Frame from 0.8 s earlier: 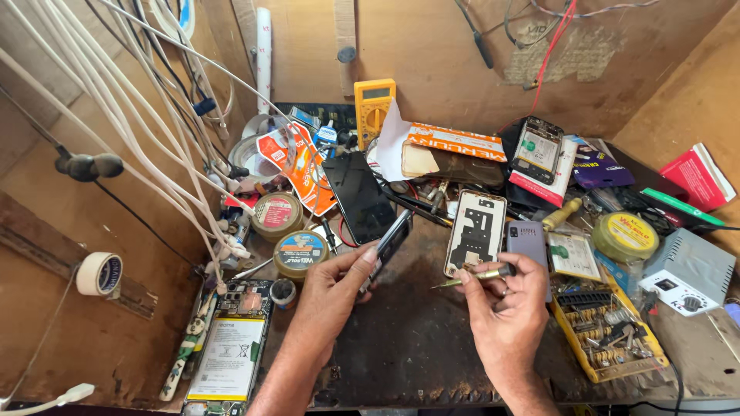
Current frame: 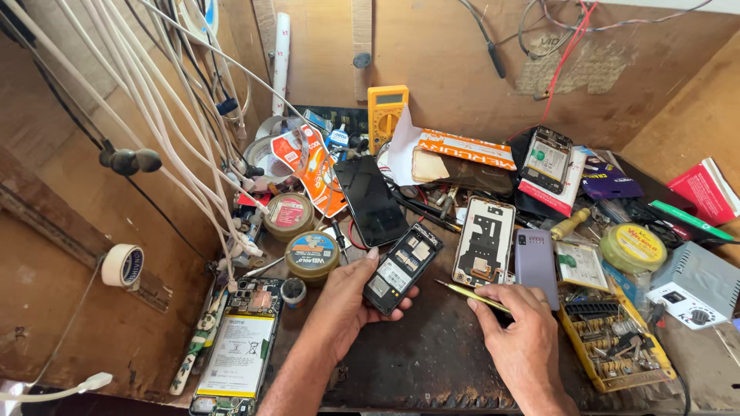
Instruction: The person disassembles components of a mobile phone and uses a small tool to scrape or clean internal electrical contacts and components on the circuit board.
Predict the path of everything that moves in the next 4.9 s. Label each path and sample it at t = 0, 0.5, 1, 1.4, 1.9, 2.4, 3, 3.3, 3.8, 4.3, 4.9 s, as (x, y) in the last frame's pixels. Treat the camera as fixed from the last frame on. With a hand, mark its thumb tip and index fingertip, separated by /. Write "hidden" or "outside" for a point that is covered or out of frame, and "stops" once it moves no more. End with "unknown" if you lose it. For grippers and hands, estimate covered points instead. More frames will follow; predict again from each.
black and purple keypad phone: (402, 268) (408, 272) (410, 281) (416, 275) (419, 269) (403, 260) (408, 271) stops
small yellow-green screwdriver: (478, 298) (456, 289) (456, 289) (456, 289) (456, 289) (456, 289) (456, 289) (456, 289) (456, 289) hidden hidden
left hand: (373, 249)/(403, 267) (371, 243)/(408, 265) (374, 243)/(400, 274) (368, 245)/(392, 267) (401, 270)/(404, 246) (395, 247)/(396, 233) (403, 256)/(389, 229) stops
right hand: (475, 303)/(485, 292) (461, 298)/(473, 265) (448, 299)/(446, 276) (449, 307)/(452, 284) (440, 303)/(450, 284) (459, 292)/(453, 281) (442, 312)/(435, 291) (441, 314)/(435, 291) (439, 315)/(431, 290) (433, 305)/(432, 290) (429, 289)/(431, 286)

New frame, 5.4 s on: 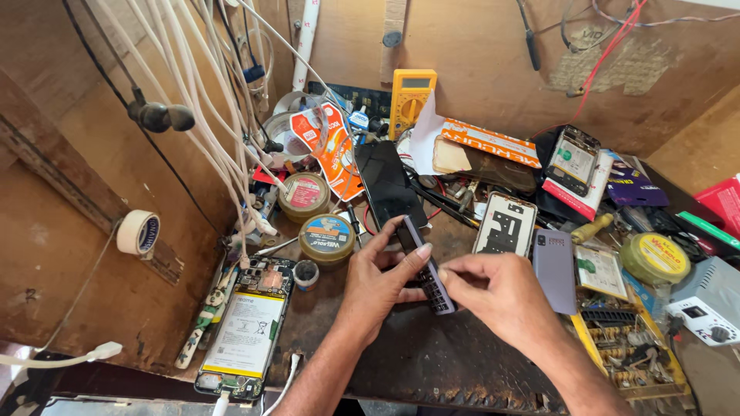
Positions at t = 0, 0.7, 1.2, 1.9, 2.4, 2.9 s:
black and purple keypad phone: (424, 266) (423, 263) (424, 265) (435, 263) (461, 256) (431, 269)
left hand: (422, 249)/(408, 218) (423, 250)/(404, 211) (425, 251)/(406, 215) (431, 251)/(404, 212) (460, 253)/(430, 210) (424, 260)/(398, 233)
right hand: (444, 278)/(439, 272) (446, 297)/(445, 280) (442, 276)/(443, 275) (470, 277)/(464, 266) (473, 281)/(472, 259) (436, 290)/(440, 265)

